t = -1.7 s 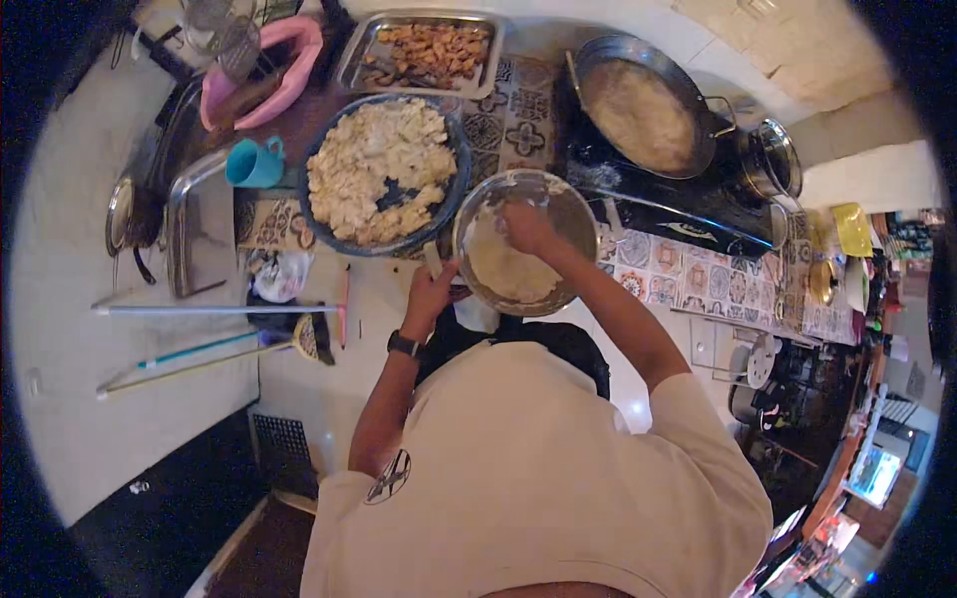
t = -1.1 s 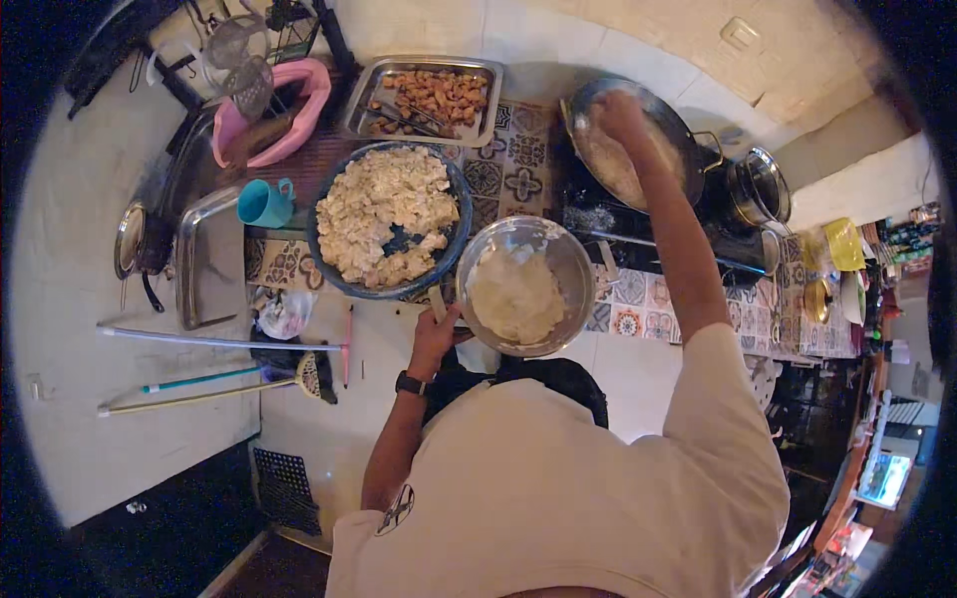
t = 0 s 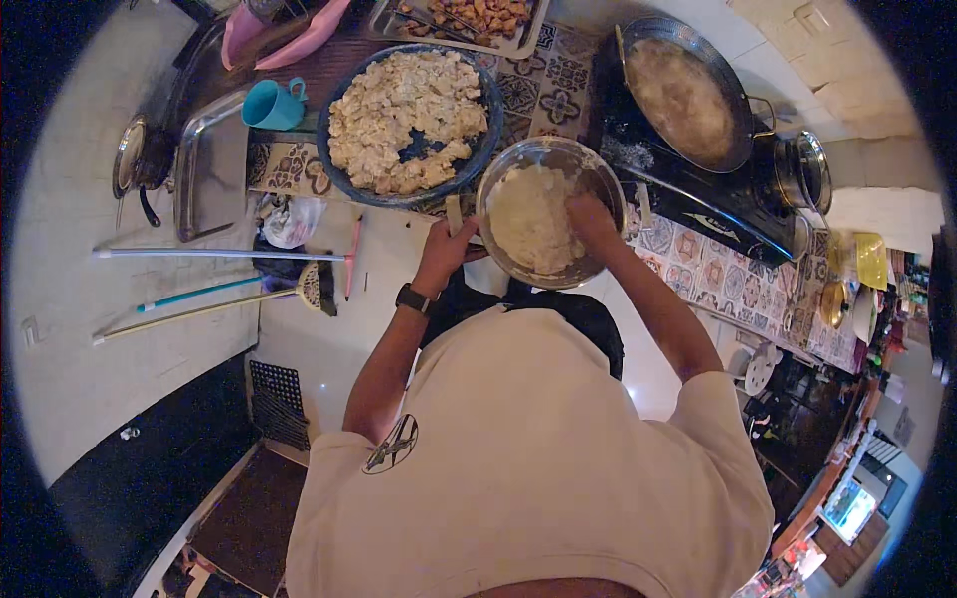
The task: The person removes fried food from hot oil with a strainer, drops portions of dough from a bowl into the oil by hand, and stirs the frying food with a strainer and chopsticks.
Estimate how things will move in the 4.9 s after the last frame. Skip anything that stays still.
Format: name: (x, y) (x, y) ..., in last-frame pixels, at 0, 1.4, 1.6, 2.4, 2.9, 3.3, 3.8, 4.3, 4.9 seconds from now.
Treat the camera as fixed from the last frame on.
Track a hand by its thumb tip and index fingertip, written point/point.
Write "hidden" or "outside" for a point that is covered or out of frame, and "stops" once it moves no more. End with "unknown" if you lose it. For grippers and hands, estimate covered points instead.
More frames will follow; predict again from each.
right hand: (574, 216)/(574, 213) (656, 29)/(663, 28) (608, 94)/(607, 89) (557, 197)/(563, 191) (677, 121)/(686, 121) (597, 187)/(598, 172) (548, 234)/(547, 205) (542, 248)/(544, 190) (555, 205)/(557, 184)

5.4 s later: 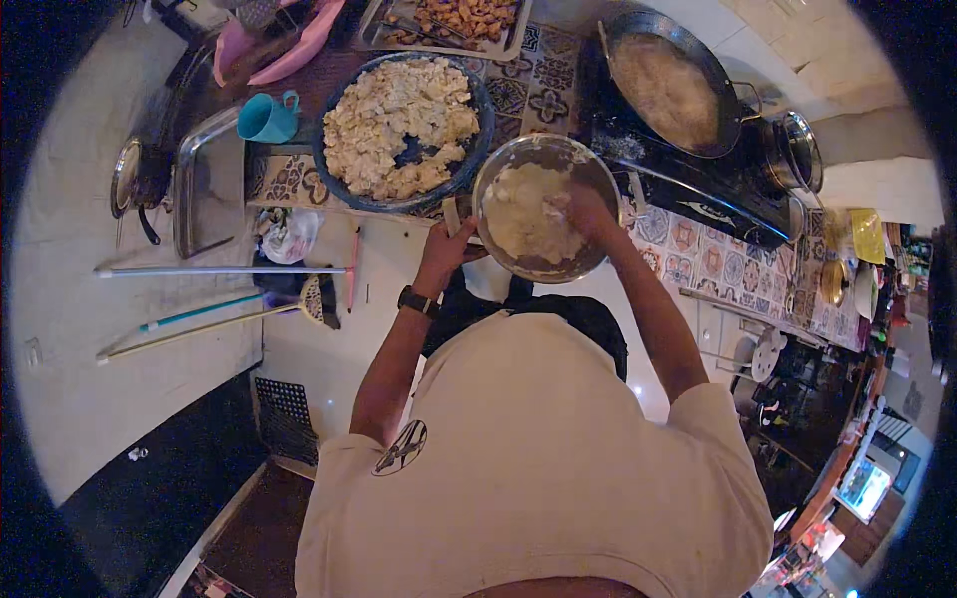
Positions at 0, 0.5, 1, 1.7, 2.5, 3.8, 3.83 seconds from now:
right hand: (552, 206)/(546, 199) (552, 214)/(554, 200) (551, 209)/(558, 204) (555, 206)/(561, 194) (498, 205)/(494, 197) (547, 218)/(541, 202) (547, 220)/(541, 206)

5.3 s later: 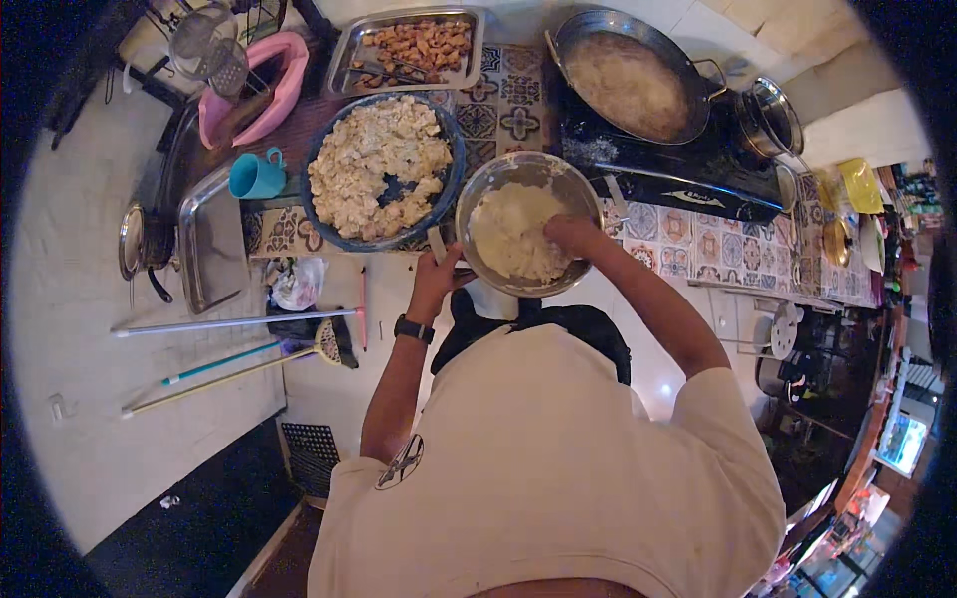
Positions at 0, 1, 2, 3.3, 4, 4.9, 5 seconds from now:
pale dough portion: hidden hidden (541, 226) (639, 144) hidden hidden hidden
right hand: (559, 242)/(550, 233) (541, 243)/(546, 224) (546, 227)/(538, 216) (633, 143)/(644, 138) (540, 223)/(535, 205) (558, 193)/(556, 184) (564, 183)/(556, 184)

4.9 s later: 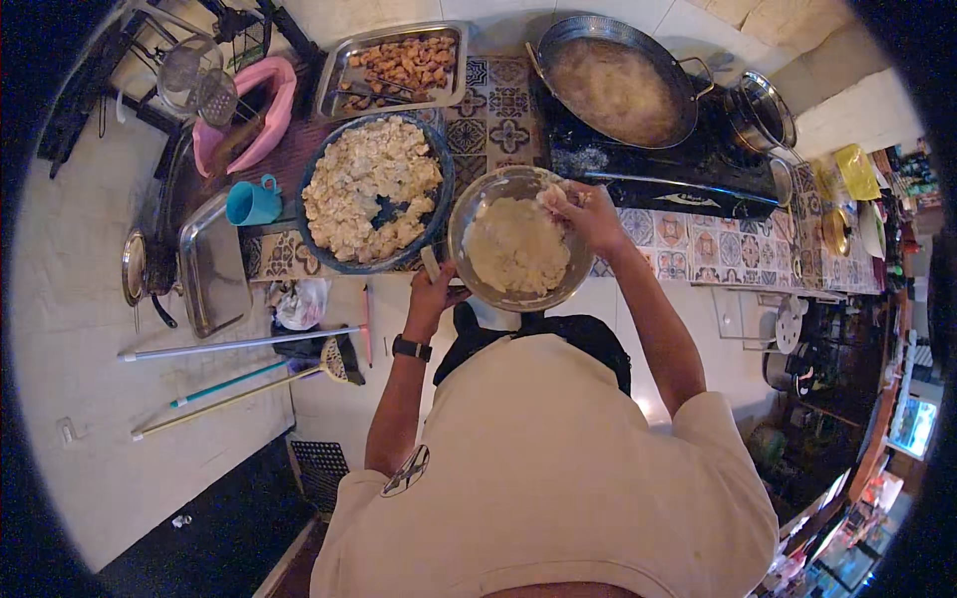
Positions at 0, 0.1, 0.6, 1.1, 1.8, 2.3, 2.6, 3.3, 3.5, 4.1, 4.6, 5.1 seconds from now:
pale dough portion: (552, 199) (555, 197) (551, 218) (548, 219) (604, 142) hidden hidden hidden hidden hidden hidden hidden
left hand: (451, 262)/(459, 265) (452, 262)/(459, 264) (451, 264)/(460, 268) (451, 264)/(460, 269) (453, 263)/(460, 269) (453, 265)/(459, 269) (457, 273)/(464, 274) (379, 286)/(476, 360) (319, 347)/(508, 558) (442, 463)/outside (466, 460)/outside (383, 347)/(463, 585)
right hand: (548, 206)/(546, 197) (554, 195)/(546, 197) (546, 218)/(546, 218) (549, 217)/(547, 213) (603, 138)/(610, 133) (553, 197)/(554, 188) (533, 256)/(533, 237) (530, 251)/(527, 234) (533, 243)/(531, 233) (535, 250)/(535, 239) (533, 243)/(533, 231) (549, 237)/(552, 226)

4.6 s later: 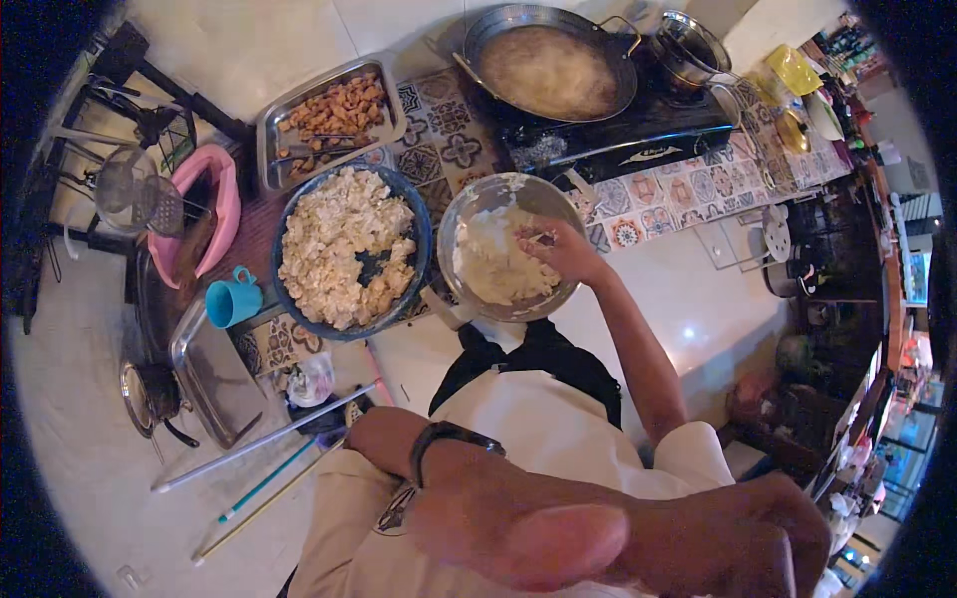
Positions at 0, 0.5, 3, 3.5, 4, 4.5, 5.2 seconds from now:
round wire mesh strainer: (725, 105) (725, 105) (765, 112) (717, 78) (583, 68) (553, 62) (578, 42)
left hand: (595, 501)/(732, 595) (469, 431)/outside (488, 282)/(494, 283) (438, 289)/(450, 292) (429, 304)/(444, 308) (425, 311)/(438, 313) (420, 311)/(431, 312)
right hand: (521, 248)/(517, 236) (535, 238)/(533, 225) (747, 153)/(752, 149) (739, 156)/(733, 152) (658, 111)/(659, 119) (630, 95)/(628, 95) (645, 84)/(643, 86)

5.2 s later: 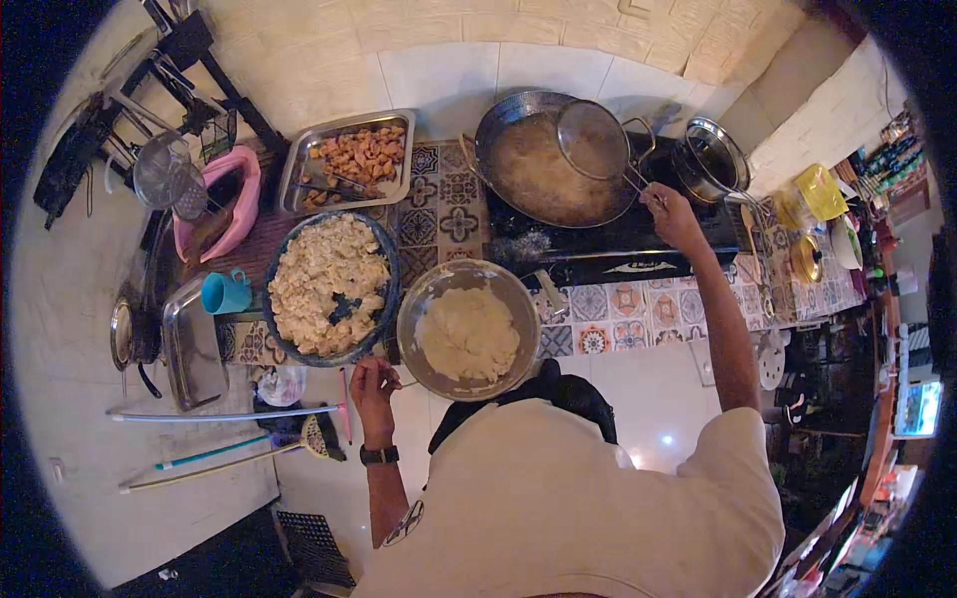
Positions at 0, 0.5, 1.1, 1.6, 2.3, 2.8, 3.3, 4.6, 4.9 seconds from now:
round wire mesh strainer: (592, 142) (564, 147) (605, 116) (626, 144) (753, 239) (734, 231) (735, 220) stops
metal tongs: (338, 187) (338, 187) (338, 187) (338, 187) (338, 187) (338, 187) (338, 187) (367, 104) (577, 179)
left hand: (371, 362)/(382, 366) (372, 362)/(382, 368) (371, 362)/(378, 367) (380, 348)/(385, 351) (411, 344)/(416, 344) (438, 354)/(440, 353) (365, 379)/(379, 379) (309, 435)/(315, 432) (346, 391)/(351, 392)
right hand: (648, 197)/(647, 198) (621, 195)/(619, 191) (642, 182)/(640, 189) (651, 214)/(647, 220) (745, 275)/(743, 277) (734, 280)/(730, 272) (650, 306)/(643, 306) (408, 126)/(416, 110) (618, 202)/(631, 188)

